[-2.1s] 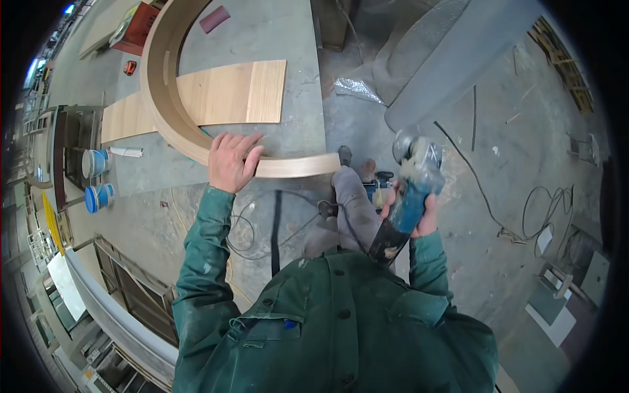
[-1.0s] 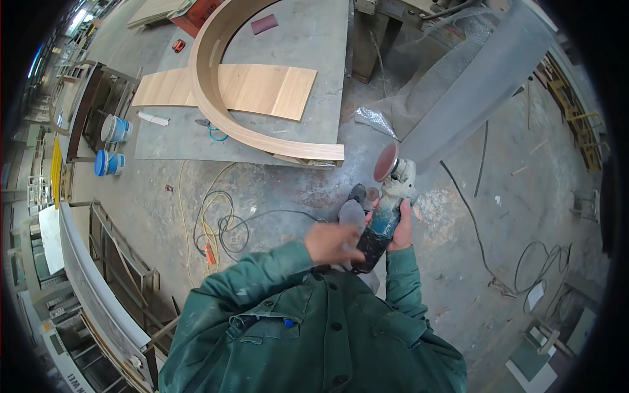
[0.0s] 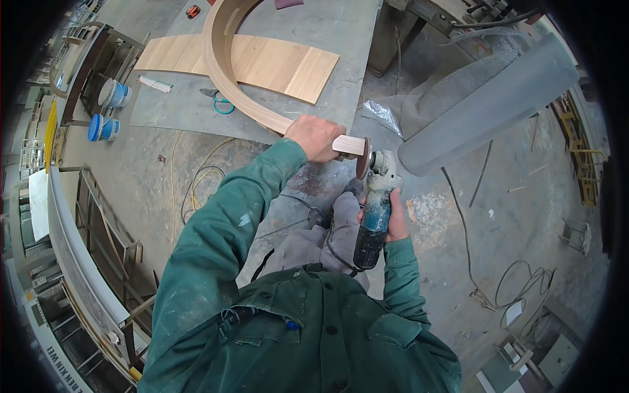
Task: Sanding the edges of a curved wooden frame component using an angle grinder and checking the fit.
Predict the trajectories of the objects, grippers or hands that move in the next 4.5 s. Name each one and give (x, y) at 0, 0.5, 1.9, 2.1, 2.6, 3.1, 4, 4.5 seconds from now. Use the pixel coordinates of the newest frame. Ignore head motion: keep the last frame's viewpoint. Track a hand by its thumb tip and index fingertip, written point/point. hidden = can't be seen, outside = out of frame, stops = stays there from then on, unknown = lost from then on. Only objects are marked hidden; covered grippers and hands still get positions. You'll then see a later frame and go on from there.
curved wooden arch frame: (219, 31) (215, 36) (220, 29) (216, 30) (211, 34) (212, 33) (237, 22) (239, 20)
right hand: (401, 187)/(369, 195) (400, 188)/(368, 199) (393, 185)/(366, 195) (396, 185)/(367, 195) (401, 186)/(374, 191) (403, 184)/(373, 188) (384, 187)/(361, 196) (386, 186)/(362, 194)

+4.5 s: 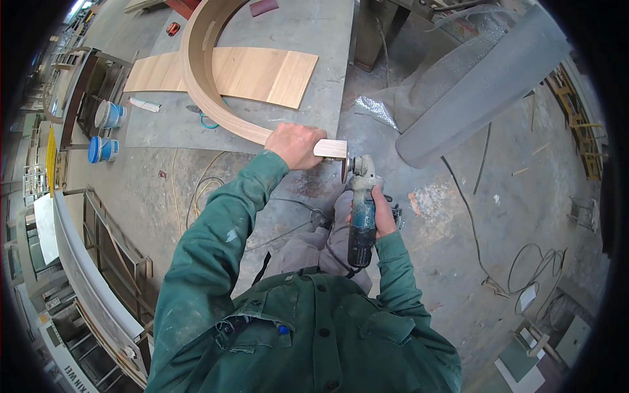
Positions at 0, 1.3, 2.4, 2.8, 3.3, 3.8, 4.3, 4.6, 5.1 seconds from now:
curved wooden arch frame: (199, 41) (190, 49) (215, 30) (225, 23) (215, 30) (203, 39) (193, 47) stops
right hand: (379, 184)/(355, 195) (392, 181)/(363, 192) (367, 187)/(353, 193) (366, 189)/(351, 196) (370, 188)/(353, 195) (380, 187)/(357, 194) (391, 185)/(362, 197) (392, 184)/(363, 196) (387, 186)/(360, 200)

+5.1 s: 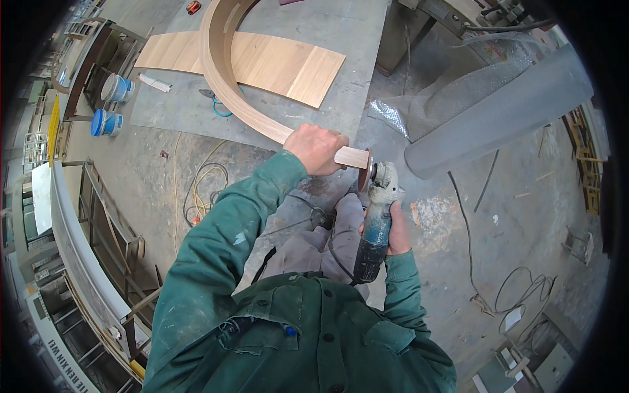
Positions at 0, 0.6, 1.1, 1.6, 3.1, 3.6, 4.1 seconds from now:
blue angle grinder with sanding disc: (377, 216) (366, 214) (386, 233) (416, 272) (414, 94) (371, 35) (340, 17)
curved wooden arch frame: (217, 29) (231, 20) (214, 20) (213, 3) (200, 31) (195, 66) (196, 58)
left hand: (340, 161)/(336, 149) (336, 159)/(338, 150) (340, 156)/(337, 145) (330, 151)/(334, 140) (305, 170)/(287, 175) (304, 186)/(292, 189) (261, 199)/(266, 195)
right hand: (400, 200)/(370, 210) (380, 195)/(360, 201) (401, 217)/(385, 218) (434, 273)/(414, 253) (419, 99)/(404, 103) (369, 50)/(376, 40) (348, 33)/(351, 7)

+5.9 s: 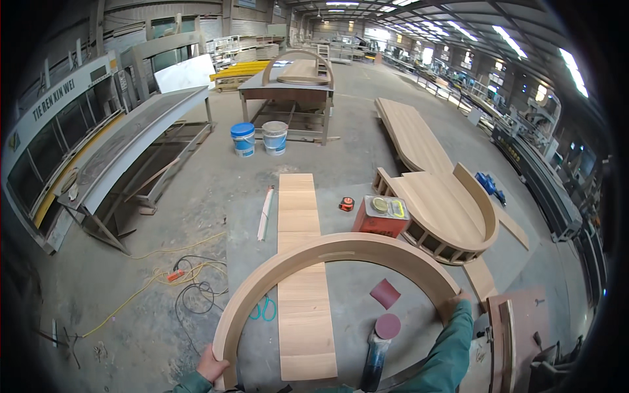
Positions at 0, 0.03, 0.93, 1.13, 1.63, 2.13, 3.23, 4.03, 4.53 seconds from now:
curved wooden arch frame: (346, 247) (349, 247) (335, 162) (306, 85) (334, 68) (377, 157) (369, 231) (378, 206) (319, 149)
left hand: (229, 363)/(220, 348) (229, 363)/(220, 349) (182, 312)/(181, 299) (167, 259)/(168, 247) (212, 184)/(213, 176) (272, 168)/(273, 159) (294, 180)/(297, 171) (290, 195)/(291, 186) (261, 241)/(271, 227)
right hand: (451, 300)/(464, 289) (452, 300)/(464, 290) (535, 329)/(542, 326) (544, 378)/(553, 366) unknown

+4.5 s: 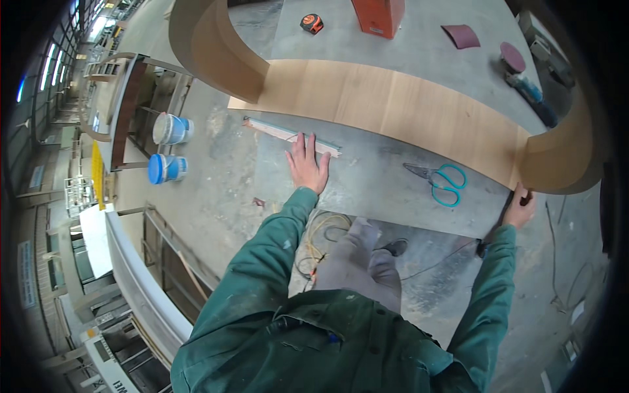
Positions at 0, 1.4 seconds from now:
curved wooden arch frame: (211, 44) (172, 4)

